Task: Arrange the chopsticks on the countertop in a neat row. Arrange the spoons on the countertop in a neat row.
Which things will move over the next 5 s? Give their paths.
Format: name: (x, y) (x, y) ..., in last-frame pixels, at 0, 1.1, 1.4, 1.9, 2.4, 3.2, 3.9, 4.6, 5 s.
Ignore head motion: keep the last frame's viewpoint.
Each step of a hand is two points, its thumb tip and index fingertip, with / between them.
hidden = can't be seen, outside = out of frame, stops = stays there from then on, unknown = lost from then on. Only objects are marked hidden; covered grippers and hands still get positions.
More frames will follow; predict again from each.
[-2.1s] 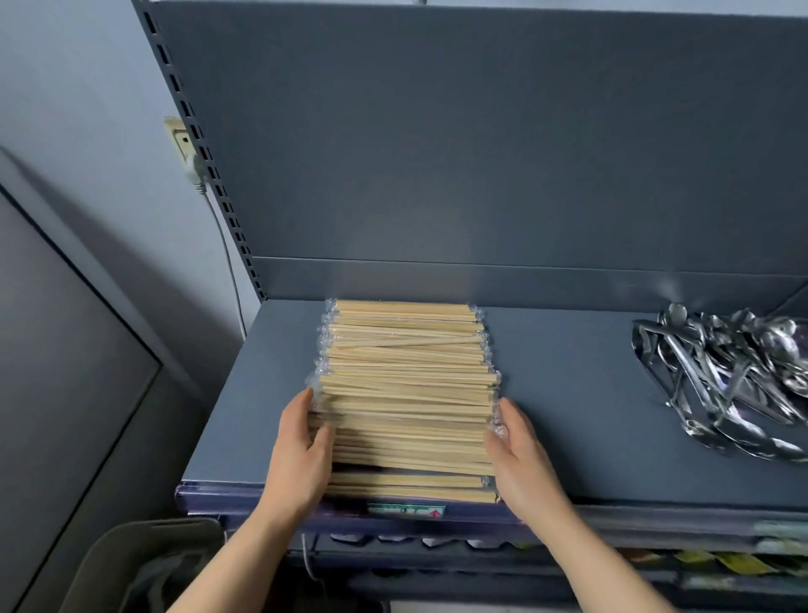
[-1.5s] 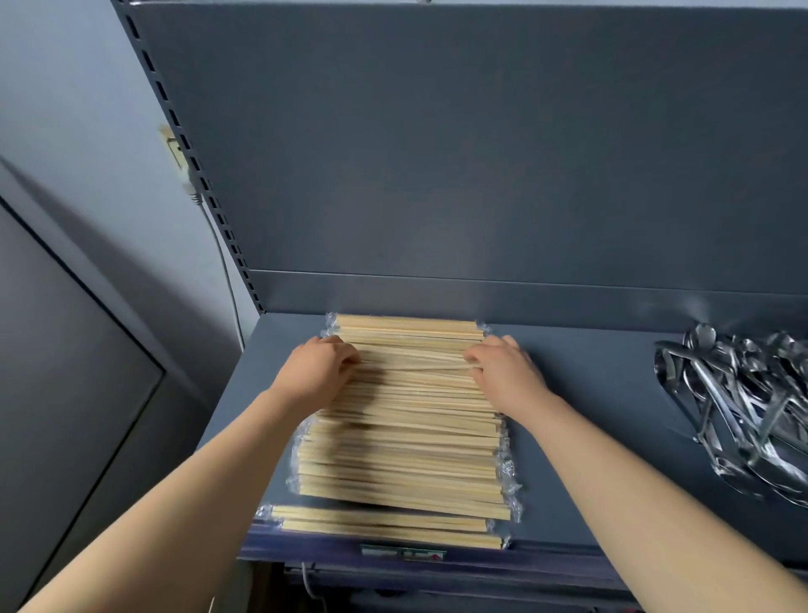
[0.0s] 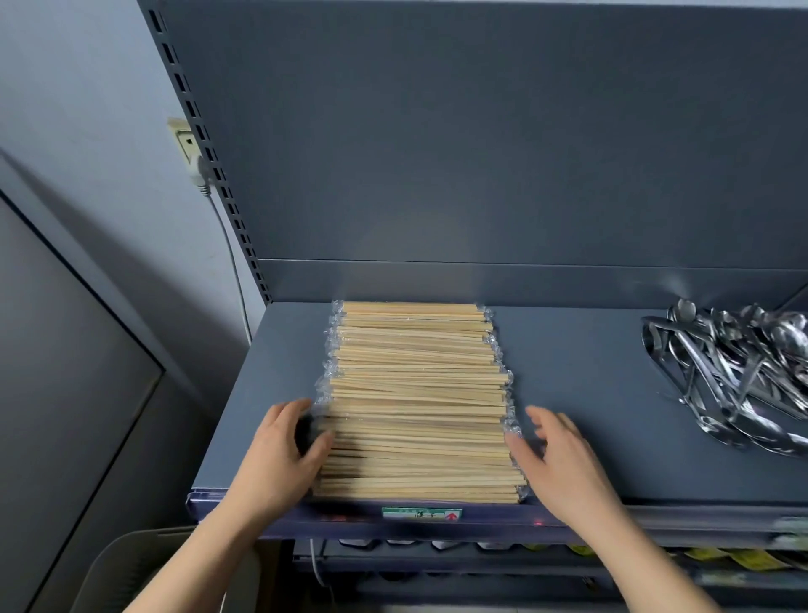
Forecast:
stack of steel spoons: hidden hidden hidden hidden (730, 366) (747, 321) (694, 371) (721, 353) (715, 347)
left hand: (328, 433)/(311, 399) (449, 352)/(443, 335) (596, 344)/(587, 330) (709, 369)/(694, 352) (755, 373)/(737, 380) (733, 329)/(744, 334) (676, 324)/(686, 333) (714, 315)/(716, 330) (686, 321)/(692, 332)
right hand: (508, 433)/(524, 403) (581, 379)/(586, 353) (731, 366)/(732, 344) (761, 357)/(761, 359) outside (792, 357)/(803, 352) (759, 369)/(746, 363) (769, 362)/(767, 354) (750, 369)/(747, 347)

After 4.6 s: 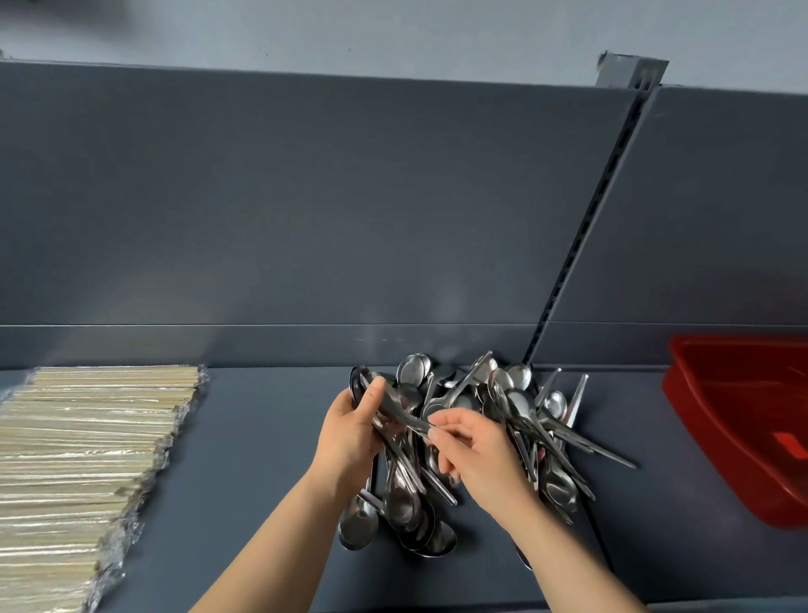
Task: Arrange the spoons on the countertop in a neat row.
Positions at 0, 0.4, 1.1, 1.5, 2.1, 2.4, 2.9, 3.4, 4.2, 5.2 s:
stack of steel spoons: (384, 423) (372, 418) (309, 456) (320, 455) (310, 477) (316, 488) (326, 466) (333, 422) (320, 431) (333, 434)
left hand: (382, 380)/(395, 396) (350, 388)/(367, 399) (312, 392)/(309, 402) (323, 393)/(324, 407) (313, 426)/(322, 417) (328, 441)/(325, 439) (341, 419)/(337, 415) (339, 373)/(339, 374) (321, 385)/(325, 386) (341, 379)/(348, 388)
right hand: (430, 433)/(426, 423) (396, 444)/(395, 418) (394, 432)/(412, 443) (382, 432)/(374, 429) (381, 445)/(412, 474) (391, 448)/(409, 466) (417, 440)/(413, 457) (388, 450)/(393, 462) (352, 428)/(357, 459) (355, 429)/(385, 444)

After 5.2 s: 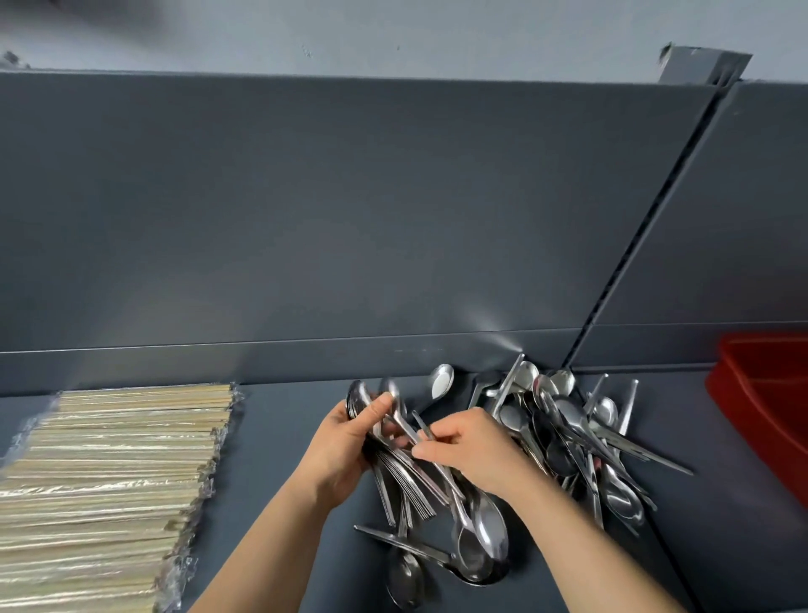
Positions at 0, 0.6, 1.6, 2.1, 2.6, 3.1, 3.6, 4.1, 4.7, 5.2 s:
stack of steel spoons: (389, 455) (388, 480) (387, 516) (344, 520) (359, 538) (404, 502) (406, 475) (367, 491) (369, 472) (336, 478)
steel spoon: (436, 554) (436, 554) (436, 554) (423, 558) (448, 439) (420, 498) hidden hidden hidden hidden
steel spoon: hidden hidden hidden (425, 450) (425, 450) (426, 449) (427, 447) (428, 446) (434, 458) (372, 450)
left hand: (394, 398)/(396, 405) (374, 417)/(390, 422) (398, 459)/(400, 451) (340, 454)/(344, 456) (359, 450)/(377, 471) (402, 467)/(410, 456) (402, 420)/(401, 427) (353, 394)/(368, 404) (395, 413)/(381, 395) (346, 412)/(357, 403)
right hand: (412, 449)/(442, 463) (463, 388)/(461, 388) (432, 445)/(432, 444) (430, 573)/(434, 537) (436, 474)/(434, 469) (431, 487)/(424, 485) (411, 494)/(403, 500) (433, 443)/(433, 424) (410, 435)/(427, 442) (422, 468)/(447, 472)

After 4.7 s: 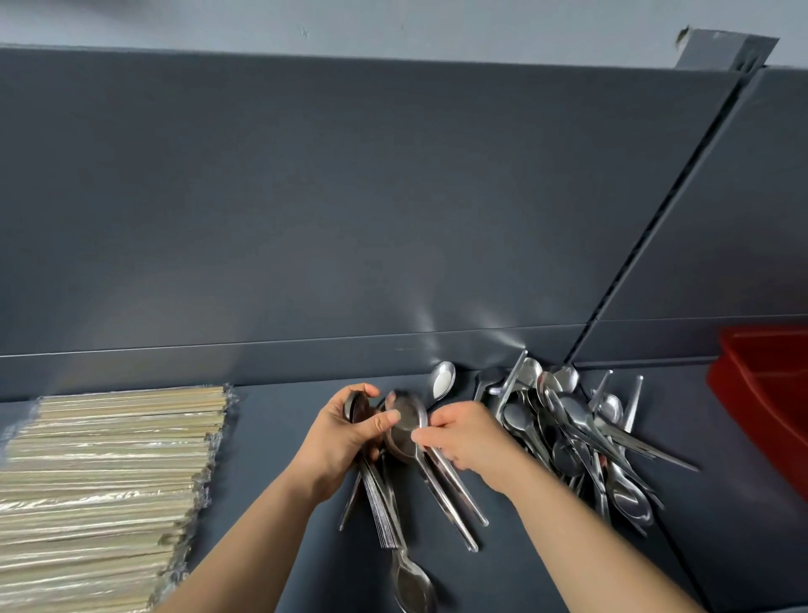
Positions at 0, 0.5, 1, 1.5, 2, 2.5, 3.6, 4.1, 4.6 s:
stack of steel spoons: (372, 478) (337, 484) (371, 479) (344, 453) (316, 462) (339, 470) (306, 564) outside outside
steel spoon: (403, 562) (403, 562) (403, 562) (403, 562) (403, 562) (403, 562) (403, 562) (403, 562) (414, 605)
steel spoon: (477, 472) (477, 472) (477, 472) (477, 472) (477, 472) (477, 472) (434, 489) (409, 550) (410, 560)
steel spoon: (438, 386) (438, 386) (438, 386) (426, 395) (402, 450) (384, 451) hidden hidden hidden
steel spoon: (385, 435) (385, 435) (385, 435) (385, 435) (377, 439) (365, 454) hidden hidden hidden
steel spoon: (439, 461) (375, 454) hidden hidden hidden hidden hidden hidden hidden
steel spoon: (432, 478) (427, 477) (406, 471) (371, 433) hidden hidden hidden hidden hidden
left hand: (398, 416)/(383, 397) (346, 415)/(358, 405) (388, 414)/(380, 408) (358, 389)/(358, 389) (328, 396)/(333, 401) (366, 407)/(354, 409) (316, 461)/(305, 471) (353, 545)/(327, 533) (352, 528)/(329, 520)
right hand: (414, 438)/(431, 446) (426, 471)/(452, 475) (388, 460)/(394, 461) (446, 382)/(446, 399) (400, 416)/(388, 406) (370, 406)/(379, 411) (447, 473)/(438, 479) (443, 552)/(434, 553) (445, 590)/(440, 576)

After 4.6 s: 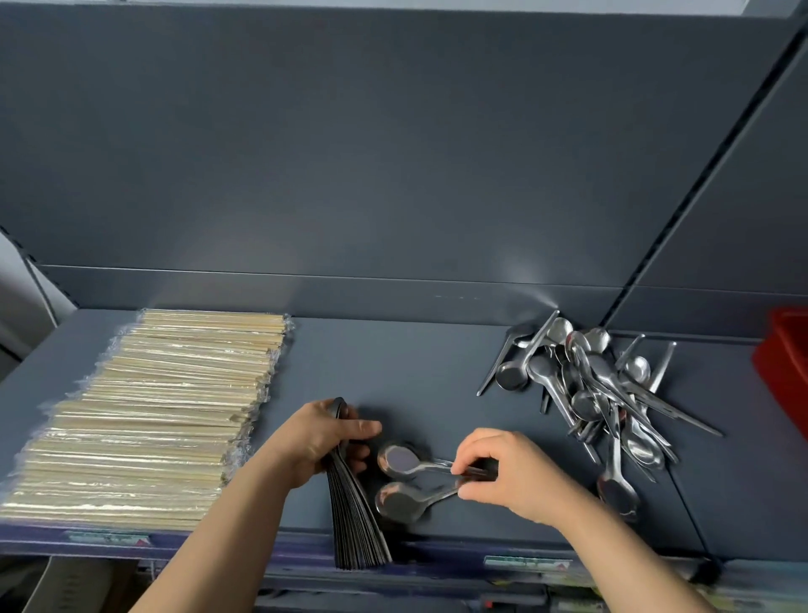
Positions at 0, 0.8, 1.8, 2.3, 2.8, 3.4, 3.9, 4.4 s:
stack of steel spoons: (351, 490) (418, 444) (496, 427) (548, 421) (556, 421) (565, 426) (565, 437) (549, 444)
steel spoon: (429, 498) (458, 394) hidden hidden hidden hidden hidden hidden
steel spoon: (429, 464) (445, 407) hidden hidden hidden hidden hidden hidden
left hand: (382, 429)/(363, 422) (422, 378)/(417, 381) (504, 347)/(498, 361) (564, 351)/(542, 358) (546, 358)/(539, 349) (564, 357)/(553, 358) (550, 373)/(558, 360) (533, 380)/(541, 368)
right hand: (457, 491)/(454, 479) (464, 432)/(466, 425) (621, 398)/(626, 397) (612, 389)/(604, 381) (607, 391)/(583, 384) (649, 388)/(633, 377) (632, 386)/(622, 380) (631, 385)/(638, 397)

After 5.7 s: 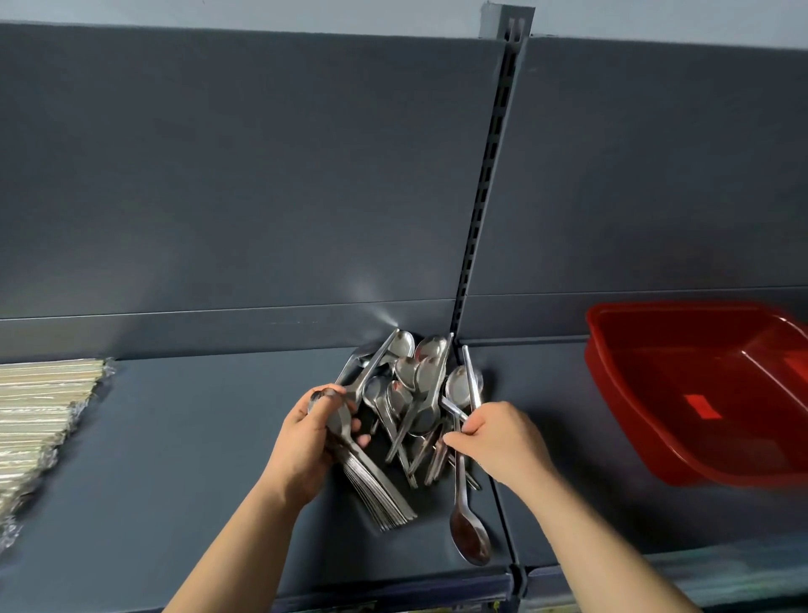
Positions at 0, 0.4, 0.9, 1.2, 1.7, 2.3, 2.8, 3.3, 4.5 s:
stack of steel spoons: (361, 468) (366, 477) (372, 455) (372, 460) (382, 464) (379, 465) (376, 466) (383, 452) (394, 485)
steel spoon: (462, 506) (446, 440) (379, 420) (376, 448) hidden hidden hidden hidden hidden
left hand: (343, 397)/(351, 394) (361, 396)/(364, 400) (353, 409)/(354, 396) (351, 413)/(355, 395) (368, 391)/(370, 396) (368, 393)/(367, 398) (365, 394)/(365, 398) (375, 380)/(371, 389) (426, 415)/(424, 417)
right hand: (446, 436)/(486, 451) (464, 384)/(470, 397) (446, 413)/(449, 428) (475, 431)/(481, 435) (507, 421)/(498, 410) (449, 430)/(472, 412) (438, 422)/(446, 404) (471, 384)/(474, 373) (409, 438)/(408, 413)

